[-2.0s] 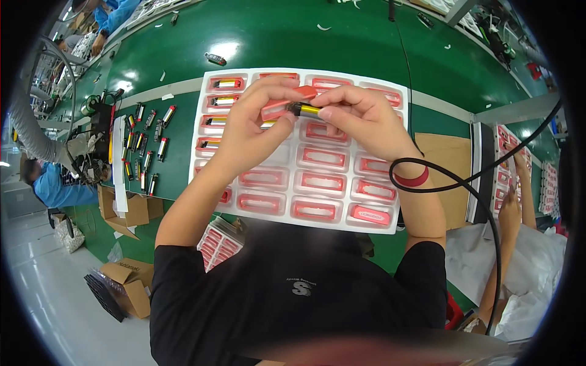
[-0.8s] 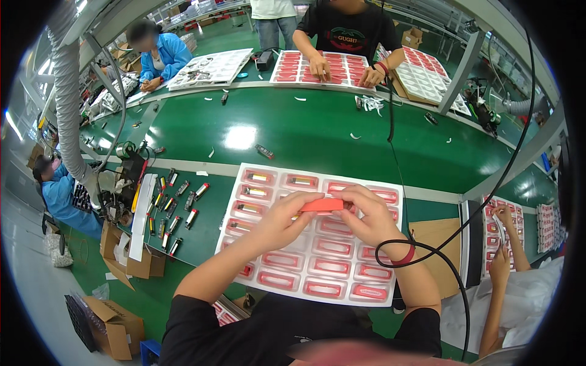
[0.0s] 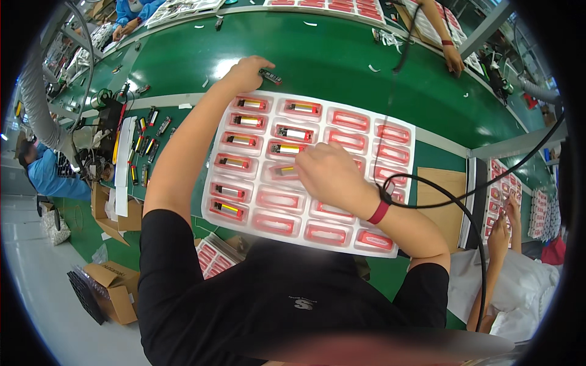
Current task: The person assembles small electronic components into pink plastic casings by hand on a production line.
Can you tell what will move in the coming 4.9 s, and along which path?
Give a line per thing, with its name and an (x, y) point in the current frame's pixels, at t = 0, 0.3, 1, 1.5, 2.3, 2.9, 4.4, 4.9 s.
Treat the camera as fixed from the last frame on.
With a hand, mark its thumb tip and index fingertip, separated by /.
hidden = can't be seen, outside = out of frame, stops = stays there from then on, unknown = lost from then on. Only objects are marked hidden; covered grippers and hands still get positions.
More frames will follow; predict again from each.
battery module with yellow tape: (270, 76) (285, 69) (343, 129) (339, 133) (355, 121) (348, 122) hidden hidden
pink plastic casing: (278, 199) (278, 199) (278, 199) (278, 199) (299, 124) (342, 122) (342, 133) (345, 117)
left hand: (261, 71)/(272, 63) (281, 75)/(281, 72) (320, 139)/(330, 120) (321, 135)/(322, 124) (293, 133)/(294, 108) (337, 135)/(353, 109) (321, 136)/(335, 118) (334, 122)/(339, 114)
right hand: (300, 169)/(307, 166) (324, 152)/(323, 135) (363, 126)/(354, 120) (350, 142)/(349, 131) (375, 123)/(370, 114) (367, 124)/(365, 115) (360, 138)/(358, 121) (358, 123)/(357, 109)

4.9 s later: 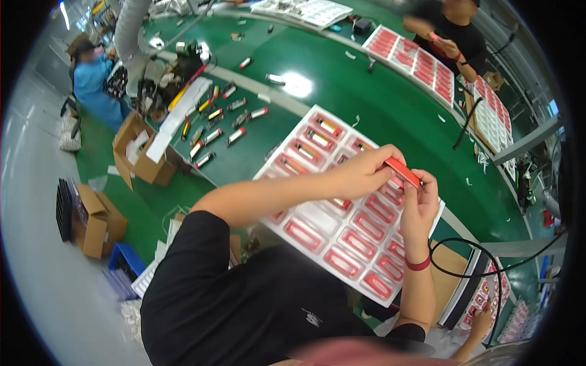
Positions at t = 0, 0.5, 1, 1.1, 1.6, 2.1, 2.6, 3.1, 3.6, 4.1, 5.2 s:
pink plastic casing: (403, 172) (325, 216) (319, 218) stops
silver battery module with red end: hidden (277, 151) (277, 151) (272, 148) (303, 140) (394, 184) (406, 190) (401, 185) (392, 196) (418, 174) (406, 174)
pink plastic casing: (304, 235) (304, 235) (304, 235) (304, 235) (304, 235) (304, 235) (304, 235) (304, 235) (304, 235) (304, 235) (397, 170)
left hand: (394, 172)/(399, 168) (267, 129)/(268, 123) (275, 158)/(279, 146) (274, 156)/(279, 143) (301, 148)/(308, 127) (378, 190)/(388, 173) (379, 201)/(395, 181) (374, 191)/(383, 178) (371, 192)/(380, 183) (302, 237)/(311, 230) (389, 178)/(403, 160)
right hand: (410, 181)/(413, 170) (340, 217)/(344, 216) (348, 212)/(352, 209) (356, 211)/(360, 210) (390, 212)/(392, 199) (402, 200)/(403, 179) (416, 192)/(414, 176) (405, 191)/(411, 178) (391, 205)/(403, 195) (434, 185)/(430, 170) (420, 184)/(425, 177)

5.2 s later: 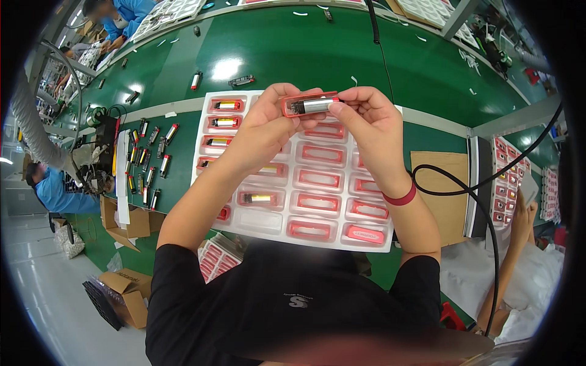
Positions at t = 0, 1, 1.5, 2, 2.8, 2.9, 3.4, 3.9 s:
silver battery module with red end: (312, 105) (314, 105) (371, 103) hidden hidden hidden hidden hidden
pink plastic casing: (309, 104) (314, 101) (247, 118) (219, 138) (268, 106) (283, 103) (298, 110) (297, 109)
silver battery module with red end: hidden hidden hidden hidden (316, 91) (323, 96) (325, 112) (315, 120)
left hand: (298, 120)/(303, 92) (311, 113)/(320, 89) (247, 124)/(253, 104) (207, 138)/(214, 126) (255, 113)/(268, 95) (273, 112)/(284, 91) (302, 131)/(306, 105) (296, 128)/(303, 103)
right hand: (336, 107)/(339, 95) (334, 108)/(336, 98) (391, 99)/(389, 90) (413, 118)/(412, 116) (333, 77)/(323, 79) (344, 86)/(331, 86) (343, 117)/(334, 101) (333, 125)/(323, 110)

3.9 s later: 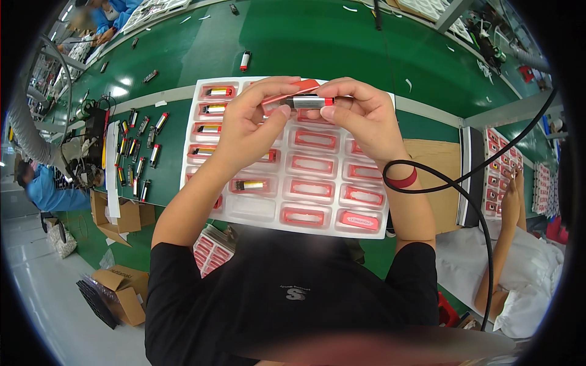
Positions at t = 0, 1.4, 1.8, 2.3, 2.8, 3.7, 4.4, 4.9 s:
pink plastic casing: (290, 92) (295, 106) (253, 205) stops
silver battery module with red end: (309, 102) hidden hidden (252, 208) stops
silver battery module with red end: (245, 60) (245, 60) (277, 58) (290, 55) (345, 89) (364, 62) (348, 67) (337, 72)
pink plastic casing: (321, 95) (321, 95) (321, 95) (321, 95) (321, 95) (321, 95) (315, 69) (329, 77)
left hand: (289, 111)/(296, 87) (278, 112)/(287, 91) (239, 205)/(250, 193) (246, 200)/(255, 190) (318, 105)/(326, 76) (320, 95)/(323, 85) (320, 83)/(316, 50) (325, 89)/(335, 62)
right hand: (327, 109)/(317, 93) (315, 111)/(308, 93) (285, 53)/(278, 51) (299, 64)/(293, 56) (350, 93)/(339, 83) (369, 70)/(365, 61) (362, 74)/(359, 65) (352, 76)/(353, 68)

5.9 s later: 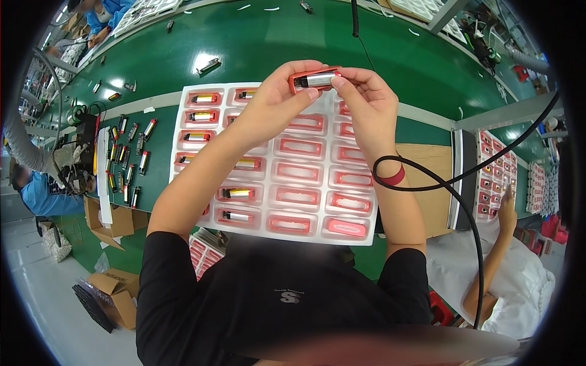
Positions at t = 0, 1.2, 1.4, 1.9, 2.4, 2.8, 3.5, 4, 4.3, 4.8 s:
silver battery module with red end: (316, 81) (308, 95) (306, 104) (307, 104) (310, 104) stops
pink plastic casing: (315, 80) (310, 95) (306, 103) stops
silver battery module with red end: (209, 67) (231, 62) (232, 62) (301, 100) (319, 101) (341, 88) (332, 89) (313, 89) (307, 87) hidden
pink plastic casing: (305, 123) (305, 123) (305, 123) (305, 123) (305, 123) (305, 123) (299, 89) (308, 86) (307, 85) (309, 94)
left hand: (314, 91)/(320, 66) (241, 63)/(243, 52) (229, 68)/(228, 56) (290, 89)/(304, 93) (293, 109)/(301, 90) (297, 104)/(295, 95) (299, 103)/(303, 76) (309, 100)/(315, 70) (311, 99)/(318, 71) (297, 104)/(305, 83)
right hand: (336, 80)/(337, 72) (332, 92)/(331, 91) (323, 98)/(325, 95) (319, 90)/(313, 77) (329, 89)/(321, 85) (344, 80)/(342, 72) (345, 81)/(339, 70) (333, 84)/(333, 73) (327, 83)/(327, 72) (331, 98)/(325, 77)

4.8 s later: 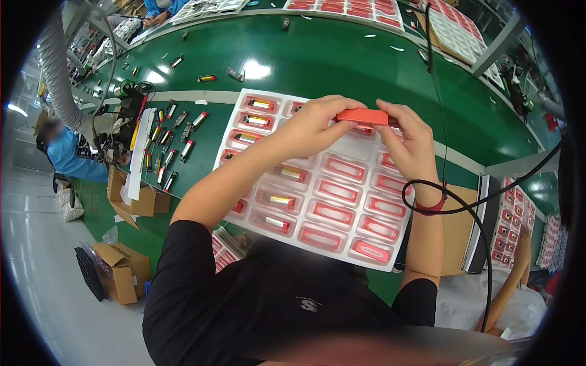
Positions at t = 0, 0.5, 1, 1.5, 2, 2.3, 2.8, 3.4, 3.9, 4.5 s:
silver battery module with red end: hidden hidden hidden hidden (365, 118) (366, 121) (370, 102) hidden hidden (343, 142)
pink plastic casing: (363, 116) (361, 116) (367, 113) (361, 111) (362, 123) (364, 127) (369, 99) (382, 114) (375, 112) (345, 143)
battery module with black circuit board: (235, 74) (235, 74) (235, 74) (235, 74) (235, 74) (235, 74) (235, 74) (235, 74) (235, 74) (303, 79)
left hand: (351, 122)/(361, 106) (345, 122)/(356, 102) (352, 116)/(366, 99) (341, 115)/(360, 98) (341, 125)/(349, 69) (344, 128)/(356, 83) (367, 113)/(375, 85) (372, 121)/(384, 100) (361, 124)/(372, 99) (292, 77)/(302, 71)
right hand: (381, 124)/(379, 104) (379, 124)/(377, 105) (384, 124)/(385, 105) (381, 124)/(381, 99) (386, 134)/(388, 124) (386, 135)/(389, 123) (371, 126)/(376, 105) (391, 118)/(393, 98) (378, 119)/(387, 91) (356, 153)/(353, 143)

